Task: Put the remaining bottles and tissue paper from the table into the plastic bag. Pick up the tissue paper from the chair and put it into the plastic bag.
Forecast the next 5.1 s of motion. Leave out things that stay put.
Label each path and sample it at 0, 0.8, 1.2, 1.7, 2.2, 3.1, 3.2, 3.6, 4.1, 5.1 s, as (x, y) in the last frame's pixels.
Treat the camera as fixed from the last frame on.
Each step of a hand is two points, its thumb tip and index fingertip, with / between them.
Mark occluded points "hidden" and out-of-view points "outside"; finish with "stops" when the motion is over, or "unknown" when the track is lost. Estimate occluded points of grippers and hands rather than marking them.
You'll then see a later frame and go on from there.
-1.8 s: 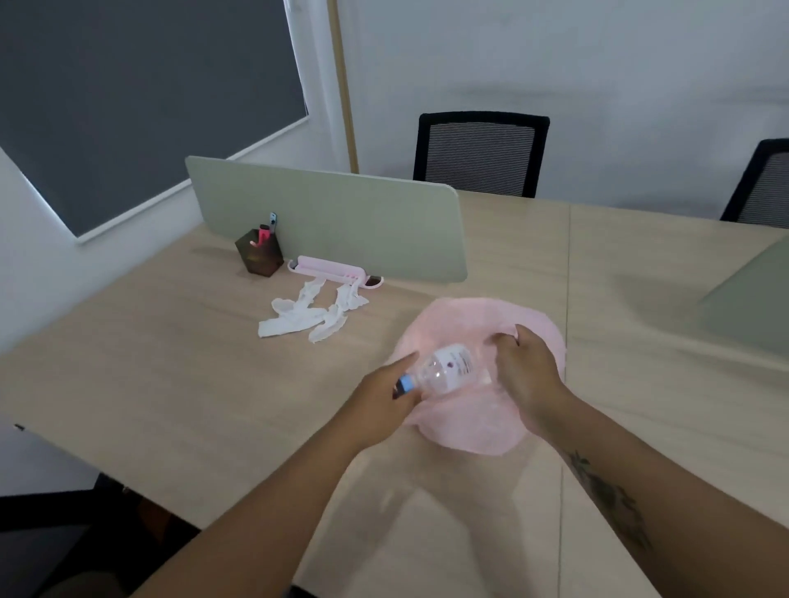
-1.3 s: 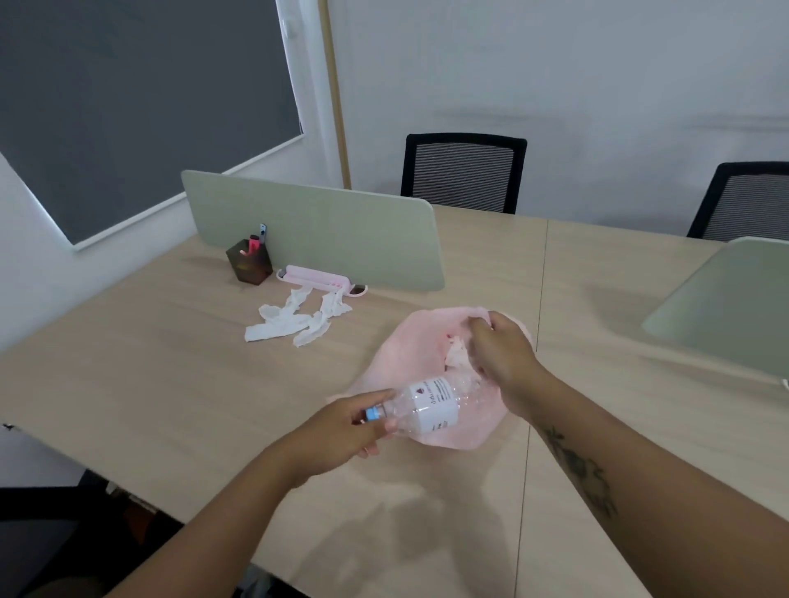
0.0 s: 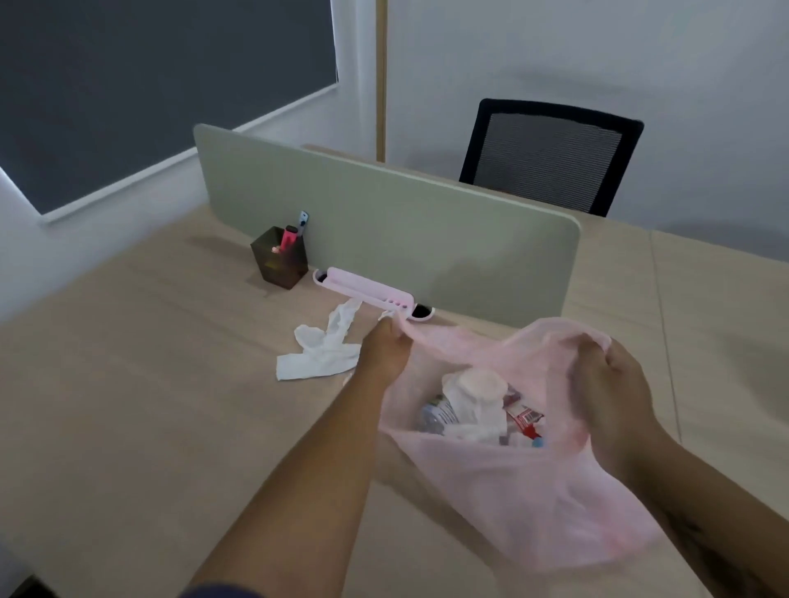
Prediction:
pink plastic bag: (518, 450) (506, 431) (504, 436) (519, 442) (559, 445) (611, 496) (598, 547) outside outside hidden
white tissue strips: (323, 345) (367, 339) (349, 350) (418, 304) hidden hidden hidden hidden hidden hidden
left hand: (412, 331)/(405, 326) (391, 371)/(393, 338) (394, 360)/(388, 351) (422, 298)/(421, 291) (443, 346)/(425, 347) (407, 350)/(394, 369) (380, 417)/(373, 435) outside outside unknown
right hand: (583, 343)/(558, 339) (600, 353)/(584, 371) (584, 359)/(567, 377) (597, 361)/(572, 355) (675, 379)/(643, 373) outside outside/(746, 455) (774, 525)/(704, 502) outside unknown

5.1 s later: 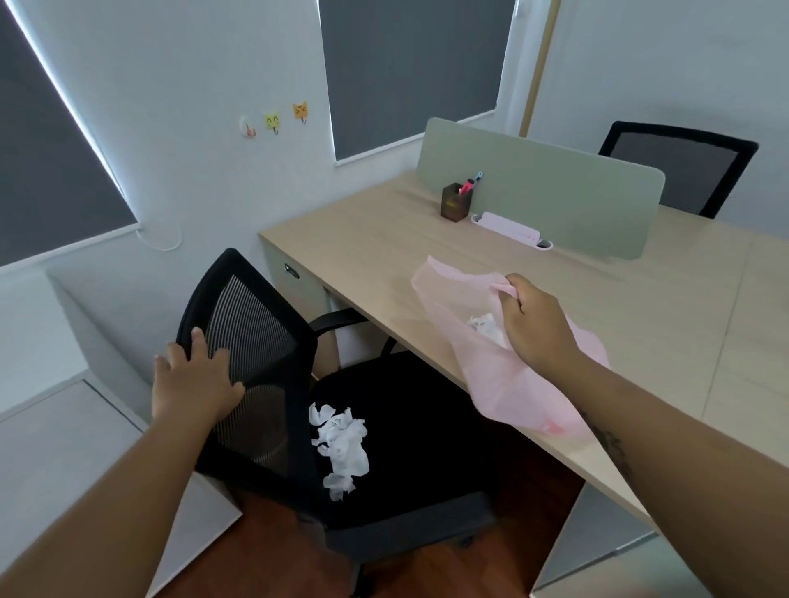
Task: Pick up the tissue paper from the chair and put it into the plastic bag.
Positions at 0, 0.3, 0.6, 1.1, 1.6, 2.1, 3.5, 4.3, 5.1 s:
pink plastic bag: (499, 351) (494, 356) (506, 342) (486, 340) (443, 346) (447, 352) (503, 314) (513, 328) (486, 306)
black mesh office chair: (320, 413) (308, 392) stops
crumpled white tissue pile: (340, 446) (340, 446) (340, 446) (342, 427) (345, 445) (351, 479) (484, 292) (499, 313) hidden
left hand: (241, 380)/(219, 351) (310, 383)/(297, 362) (347, 416)/(336, 401) (364, 442)/(343, 420) (357, 436)/(339, 420) (353, 456)/(340, 468) (494, 292)/(493, 290) (424, 273)/(417, 276) (311, 273)/(306, 283)
right hand: (505, 287)/(495, 299) (501, 308)/(494, 310) (493, 337)/(488, 329) (446, 327)/(441, 312) (438, 312)/(434, 299) (439, 313)/(444, 307) (539, 281)/(519, 277) (603, 264)/(576, 263) (571, 160)/(550, 162)

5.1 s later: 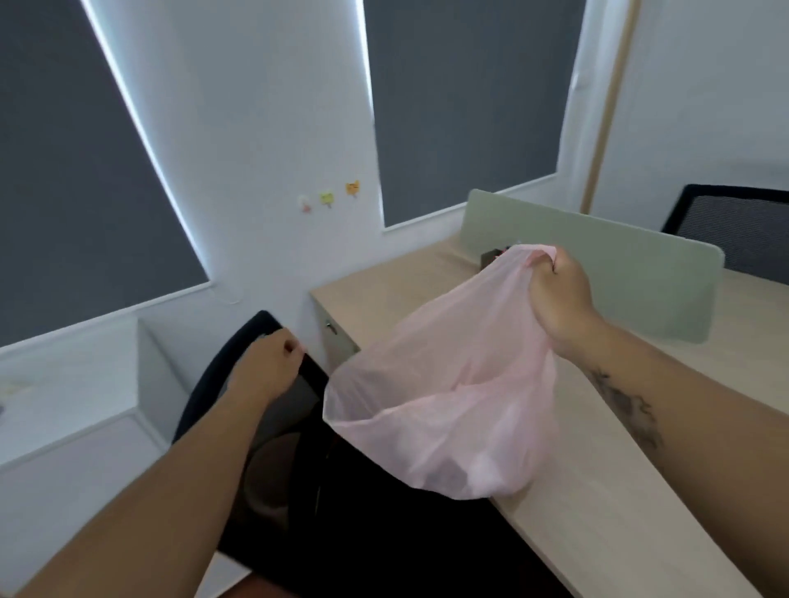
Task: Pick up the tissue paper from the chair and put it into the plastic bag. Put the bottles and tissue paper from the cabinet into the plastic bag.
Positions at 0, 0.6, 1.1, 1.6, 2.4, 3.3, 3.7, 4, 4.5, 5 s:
pink plastic bag: (456, 395) (498, 405) (567, 415) (650, 432) (479, 270) outside outside outside outside outside
black mesh office chair: (320, 475) (331, 465) (373, 470) (412, 469) (410, 467) hidden hidden hidden hidden hidden
left hand: (299, 346)/(294, 355) (225, 437)/(209, 441) (337, 459)/(303, 445) (400, 418)/(368, 424) (263, 184)/(286, 209) outside outside outside outside outside
right hand: (543, 254)/(527, 253) (587, 242)/(580, 251) (676, 228)/(661, 240) (767, 234)/(735, 243) (639, 48)/(607, 81) outside outside outside outside outside

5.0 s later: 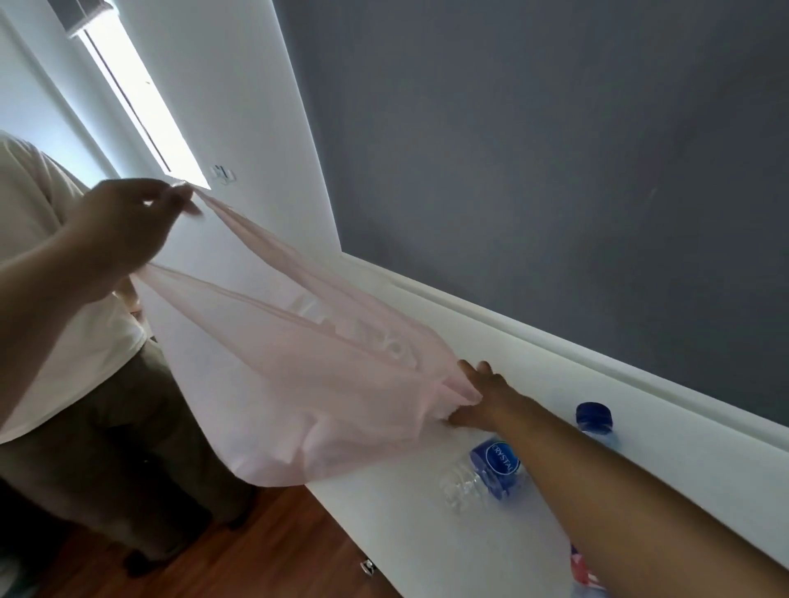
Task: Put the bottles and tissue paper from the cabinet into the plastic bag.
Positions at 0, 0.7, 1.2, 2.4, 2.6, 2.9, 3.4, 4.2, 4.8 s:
pink plastic bag: (302, 364) (319, 393) (323, 392) (324, 403) (324, 401) (318, 399) (318, 406) (287, 424) (316, 436)
white tissue wad: (415, 383) (323, 321) (337, 352) hidden hidden hidden hidden hidden hidden
crushed bottle with blue label: (491, 469) (491, 469) (491, 469) (491, 469) (491, 469) (491, 469) (461, 466) (280, 428) (280, 428)
bottle with red label: (589, 518) (589, 518) (589, 518) (589, 518) (589, 518) (589, 518) (589, 518) (591, 498) (432, 417)
left hand: (182, 166)/(198, 199) (253, 206)/(265, 235) (250, 221)/(261, 244) (253, 230)/(259, 241) (249, 235)/(258, 248) (249, 239)/(253, 249) (282, 252)/(289, 266) (257, 274)/(280, 286) (260, 271)/(276, 285)
right hand: (441, 417)/(453, 375) (321, 326)/(306, 306) (340, 363)/(342, 318) (334, 341)/(325, 338) (376, 372)/(352, 357) (514, 471)/(523, 419) (468, 517)/(481, 451) (560, 528)/(619, 482) (456, 508)/(441, 410)

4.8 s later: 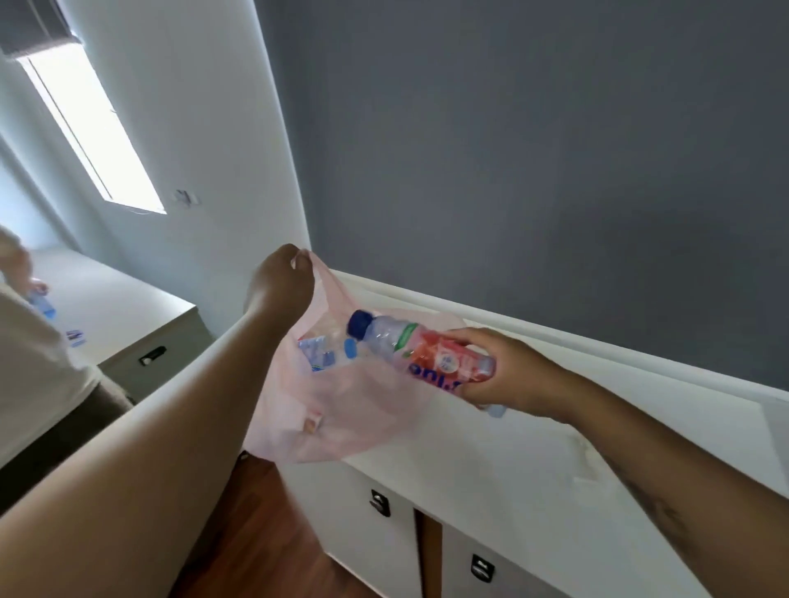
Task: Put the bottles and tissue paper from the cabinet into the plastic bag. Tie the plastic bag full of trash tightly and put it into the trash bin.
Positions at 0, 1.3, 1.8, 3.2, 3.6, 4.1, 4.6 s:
pink plastic bag: (339, 382) (349, 381) (335, 379) (585, 360) (574, 357) (529, 331) (535, 301)
crushed bottle with blue label: (320, 353) (320, 353) (320, 353) (523, 413) (514, 401) (440, 331) (450, 326)
bottle with red label: (429, 355) (344, 355) (344, 355) (593, 407) (577, 414) (496, 353) (504, 341)
small yellowish crumpled tissue: (587, 459) (558, 443) (387, 346) hidden hidden hidden hidden
left hand: (295, 253)/(303, 266) (339, 267)/(347, 276) (297, 260)/(306, 269) (433, 225)/(428, 240) (563, 180)/(543, 205) (431, 233)/(440, 236) (436, 192)/(442, 204)
right hand: (460, 392)/(442, 336) (562, 446)/(565, 438) (362, 357)/(369, 349) (786, 316)/(773, 333) (627, 338)/(675, 291) (774, 291)/(743, 292) (764, 238)/(741, 229)

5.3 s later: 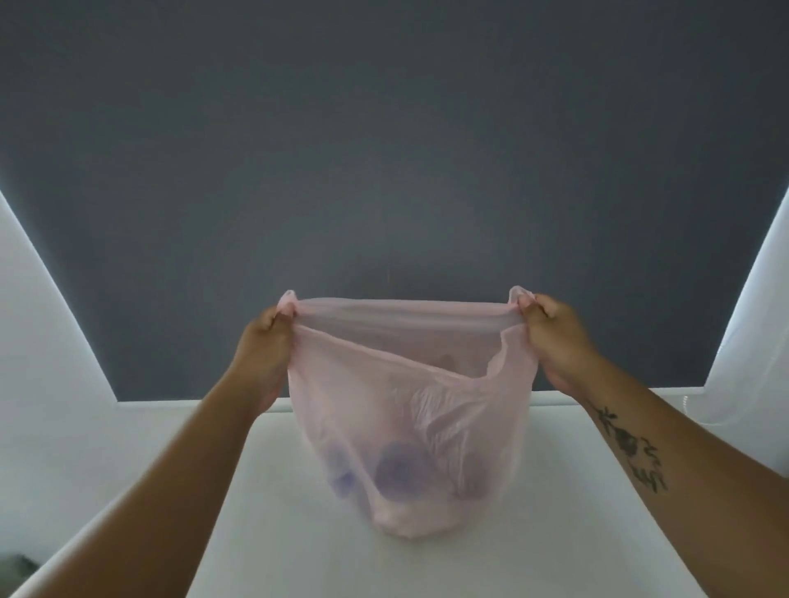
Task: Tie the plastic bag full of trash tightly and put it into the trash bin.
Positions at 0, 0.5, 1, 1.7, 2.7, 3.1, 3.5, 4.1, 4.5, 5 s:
pink plastic bag: (413, 413) (409, 426) (404, 425) (412, 426) (416, 440) (423, 437) (414, 456) (411, 442) (424, 448) (439, 439)
bottle with red label: (404, 466) (407, 483) (385, 481) (391, 485) (370, 463) (376, 467) (381, 491) (382, 491) (384, 502) (407, 510)
left hand: (288, 299)/(309, 306) (363, 344)/(325, 316) (283, 347)/(284, 355) (350, 325)/(330, 312) (348, 340)/(351, 343) (338, 329)/(360, 347) (432, 391)/(380, 346) (378, 364)/(398, 367) (376, 356)/(392, 352) (376, 357)/(391, 360)
right hand: (525, 290)/(506, 305) (480, 319)/(486, 306) (524, 317)/(523, 332) (493, 308)/(495, 320) (480, 347)/(480, 330) (521, 331)/(510, 326) (435, 379)/(450, 350) (506, 349)/(468, 361) (477, 357)/(465, 358) (465, 336)/(458, 352)

